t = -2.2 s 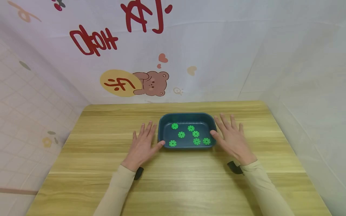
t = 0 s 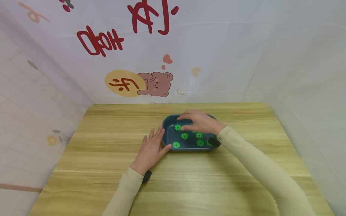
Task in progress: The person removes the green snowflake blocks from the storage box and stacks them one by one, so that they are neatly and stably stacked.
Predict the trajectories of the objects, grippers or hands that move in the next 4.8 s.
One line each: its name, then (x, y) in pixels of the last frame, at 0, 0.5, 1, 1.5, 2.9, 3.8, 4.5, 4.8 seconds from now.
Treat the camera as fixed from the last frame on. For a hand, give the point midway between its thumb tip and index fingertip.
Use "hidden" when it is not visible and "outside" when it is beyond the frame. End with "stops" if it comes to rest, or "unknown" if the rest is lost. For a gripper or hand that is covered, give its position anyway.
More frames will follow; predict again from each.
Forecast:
green snowflake block: (178, 127) (178, 127) (178, 127) (178, 129) (179, 129) (187, 125) (198, 127) (204, 127)
right hand: (179, 126) (177, 128) (177, 129) (177, 132) (178, 130) (187, 128) (198, 130) (203, 130)

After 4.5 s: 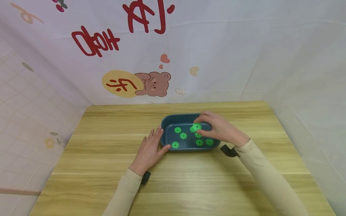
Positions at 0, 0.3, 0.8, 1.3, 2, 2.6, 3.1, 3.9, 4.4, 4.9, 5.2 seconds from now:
green snowflake block: (197, 127) (202, 127) (214, 128) (225, 129) (231, 132) (230, 134) (229, 135) stops
right hand: (196, 130) (202, 130) (213, 131) (225, 131) (231, 134) (232, 136) (231, 137) (229, 138) (230, 136) (228, 132) (220, 132)

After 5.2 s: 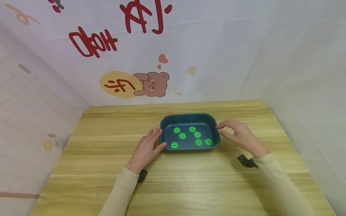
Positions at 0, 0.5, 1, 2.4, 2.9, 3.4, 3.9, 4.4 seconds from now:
right hand: (219, 131) (200, 135) (187, 138) (175, 135) stops

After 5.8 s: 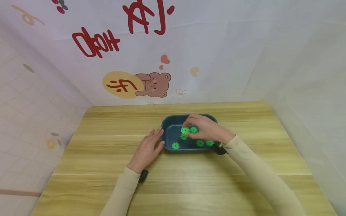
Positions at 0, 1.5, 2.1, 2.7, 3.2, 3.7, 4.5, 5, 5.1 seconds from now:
green snowflake block: (185, 130) (215, 131) (224, 131) (229, 133) (231, 135) (231, 136) stops
right hand: (185, 133) (215, 134) (226, 133) (230, 135) (232, 137) stops

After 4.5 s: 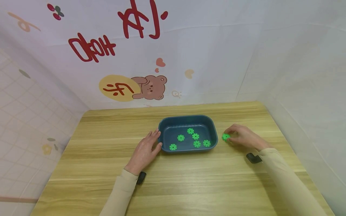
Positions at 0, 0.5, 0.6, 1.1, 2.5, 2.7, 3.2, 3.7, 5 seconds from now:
right hand: (228, 137) (226, 138) (226, 138) (226, 139) (228, 133) (225, 133) (214, 133) (198, 137) (174, 145)

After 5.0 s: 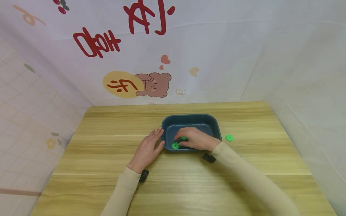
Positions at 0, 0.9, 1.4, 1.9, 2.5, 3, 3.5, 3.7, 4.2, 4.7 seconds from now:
green snowflake block: (176, 145) (176, 145) (176, 146) (177, 145) (177, 142) (179, 140) (182, 138) (185, 137) (192, 135) (201, 134)
right hand: (177, 144) (175, 146) (175, 147) (176, 147) (176, 144) (179, 142) (182, 140) (185, 139) (193, 138) (201, 136)

